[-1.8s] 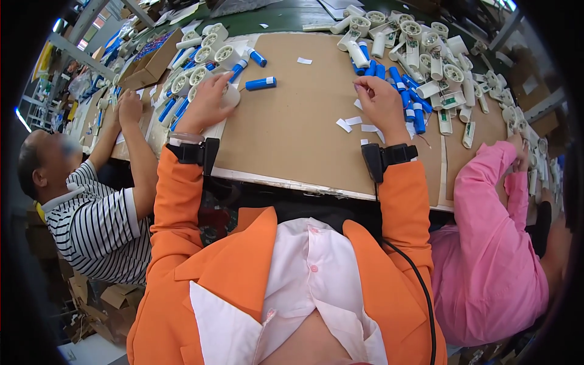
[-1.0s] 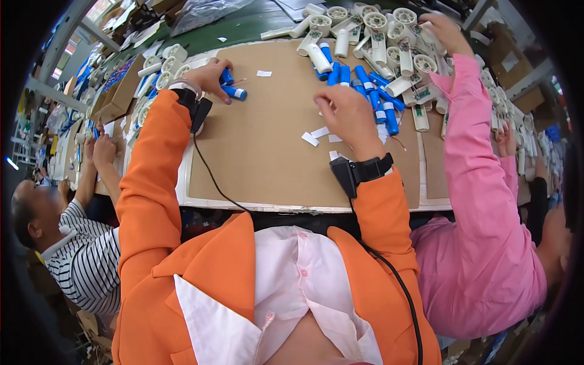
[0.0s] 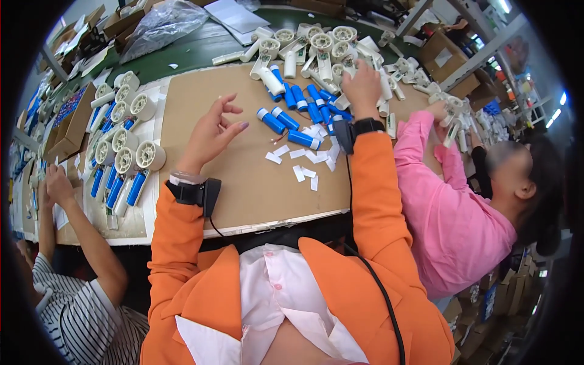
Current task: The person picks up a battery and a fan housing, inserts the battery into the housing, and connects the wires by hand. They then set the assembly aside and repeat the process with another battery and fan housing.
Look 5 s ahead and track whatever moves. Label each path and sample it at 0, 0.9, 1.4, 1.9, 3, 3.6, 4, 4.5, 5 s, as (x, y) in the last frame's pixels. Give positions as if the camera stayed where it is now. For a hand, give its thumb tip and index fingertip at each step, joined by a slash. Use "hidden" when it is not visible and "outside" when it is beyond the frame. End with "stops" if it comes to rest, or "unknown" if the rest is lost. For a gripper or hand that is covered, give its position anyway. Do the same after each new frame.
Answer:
blue cylindrical battery: (271, 120) (271, 120) (271, 120) (271, 120) (271, 115) (240, 107) (239, 110) (248, 111) (248, 109)
white fan housing: hidden (259, 96) (238, 133) (244, 136) (254, 148) (255, 155) stops
left hand: (246, 126)/(236, 94) (241, 114)/(238, 96) (238, 116)/(235, 104) (240, 120)/(236, 108) (233, 107)/(246, 117) (232, 106)/(244, 102) (243, 110)/(248, 103) (251, 108)/(258, 106) (249, 107)/(257, 106)
right hand: (347, 74)/(356, 65) (271, 122)/(274, 98) (279, 131)/(273, 114) (276, 157)/(273, 136) (273, 123)/(270, 103) (259, 132)/(260, 109) (263, 121)/(259, 113) (267, 124)/(262, 116) (272, 122)/(268, 116)

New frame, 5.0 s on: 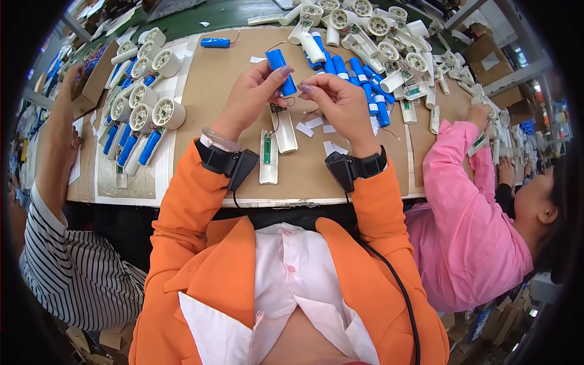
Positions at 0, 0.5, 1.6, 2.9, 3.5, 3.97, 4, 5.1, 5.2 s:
blue cylindrical battery: (281, 73) (284, 73) (284, 75) (299, 99) (301, 102) (301, 100) (301, 99) (311, 88) (327, 80)
left hand: (283, 70)/(291, 71) (290, 73)/(293, 68) (288, 71)/(288, 57) (302, 94)/(305, 55) (303, 99)/(309, 54) (304, 96)/(303, 50) (304, 96)/(303, 50) (293, 89)/(289, 51) (292, 101)/(281, 53)
right hand: (308, 90)/(303, 83) (309, 89)/(307, 85) (314, 86)/(315, 83) (303, 127)/(308, 72) (298, 128)/(303, 70) (299, 123)/(304, 70) (299, 123)/(304, 70) (311, 113)/(325, 65) (320, 104)/(339, 58)

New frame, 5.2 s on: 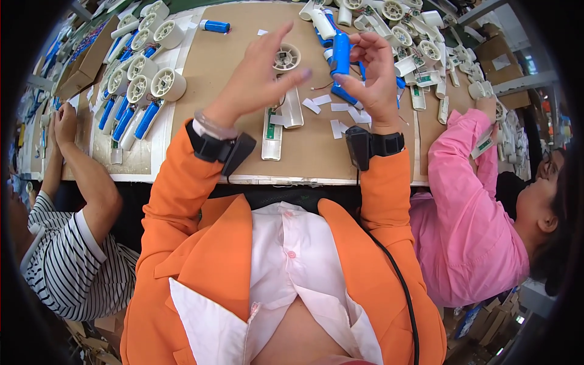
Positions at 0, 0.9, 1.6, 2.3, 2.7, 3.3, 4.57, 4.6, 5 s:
blue cylindrical battery: (340, 57) (317, 84) (304, 105) (300, 107) (299, 109) (295, 111) (299, 106) stops
left hand: (301, 76)/(292, 26) (289, 93)/(305, 46) (293, 80)/(301, 46) (292, 78)/(301, 43) (290, 82)/(299, 47) (302, 92)/(301, 44) (288, 79)/(276, 67) (288, 82)/(279, 71) (291, 86)/(293, 80)
right hand: (330, 81)/(353, 36) (318, 109)/(322, 60) (311, 132)/(311, 84) (305, 131)/(304, 87) (305, 127)/(303, 87) (297, 130)/(303, 91) (297, 106)/(309, 89) (297, 106)/(309, 89) (301, 102)/(305, 87)

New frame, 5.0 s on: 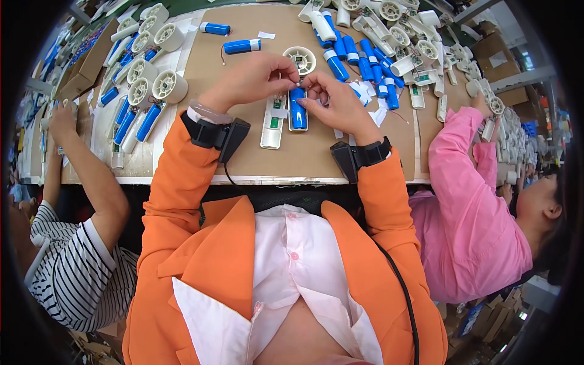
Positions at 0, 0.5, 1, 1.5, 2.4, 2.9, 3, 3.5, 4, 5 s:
blue cylindrical battery: (297, 108) (297, 109) (299, 108) (299, 110) (298, 111) (298, 111) (299, 111) (297, 111) (299, 110) (193, 132)
white fan housing: (298, 80) (298, 80) (300, 83) (300, 84) (299, 84) (299, 84) (300, 84) (299, 84) (300, 83) (209, 93)
left hand: (291, 87)/(293, 82) (295, 88)/(297, 83) (295, 75)/(307, 51) (295, 78)/(306, 54) (297, 78)/(308, 55) (296, 79)/(307, 54) (297, 79)/(307, 54) (296, 79)/(306, 55) (297, 78)/(304, 55) (213, 96)/(227, 56)
right hand: (301, 103)/(304, 88) (307, 92)/(307, 83) (316, 91)/(320, 86) (321, 88)/(321, 82) (319, 84)/(316, 79) (319, 86)/(317, 82) (319, 87)/(317, 83) (317, 88)/(316, 82) (317, 88)/(315, 83) (336, 73)/(332, 67)

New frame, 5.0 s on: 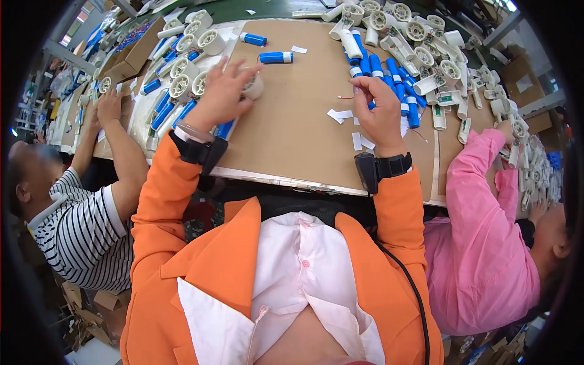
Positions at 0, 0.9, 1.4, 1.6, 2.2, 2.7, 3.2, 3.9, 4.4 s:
blue cylindrical battery: (224, 129) (208, 110) (201, 100) stops
white fan housing: (243, 96) (220, 82) (208, 75) stops
blue cylindrical battery: (254, 39) (277, 50) (332, 89) stops
blue cylindrical battery: (276, 57) (286, 53) (342, 131) stops
white fan housing: (347, 40) (347, 40) (347, 40) (347, 40) (362, 27) (309, 70) (319, 74) (320, 88) (316, 91)
left hand: (247, 100)/(263, 66) (286, 68)/(289, 41) (325, 52)/(333, 32) (268, 13)/outside (262, 18)/(273, 10) (309, 59)/(301, 43) (318, 71)/(313, 54) (322, 77)/(327, 56) (321, 84)/(331, 62)
right hand: (359, 89)/(356, 83) (391, 80)/(390, 73) (388, 66)/(388, 60) (368, 49)/(373, 46) (375, 40)/(375, 40) (319, 109)/(308, 101) (328, 120)/(323, 110) (329, 108)/(331, 96) (310, 121)/(303, 112)

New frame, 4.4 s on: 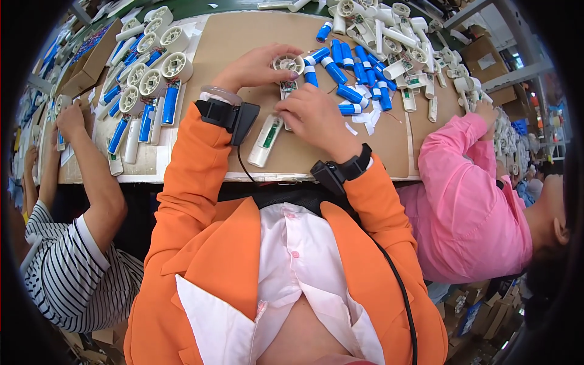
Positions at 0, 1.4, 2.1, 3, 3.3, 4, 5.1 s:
blue cylindrical battery: (318, 57) (298, 40) (295, 40) (291, 41) (294, 42) (295, 43) (311, 67)
left hand: (293, 75)/(301, 52) (300, 39)/(302, 33) (301, 37)/(298, 28) (302, 36)/(290, 33) (303, 37)/(293, 33) (300, 38)/(295, 32) (307, 55)/(319, 50)
right hand: (286, 113)/(279, 105) (320, 46)/(319, 36) (310, 59)/(308, 50) (308, 62)/(305, 57) (312, 61)/(309, 58) (317, 59)/(316, 56) (309, 97)/(323, 43)

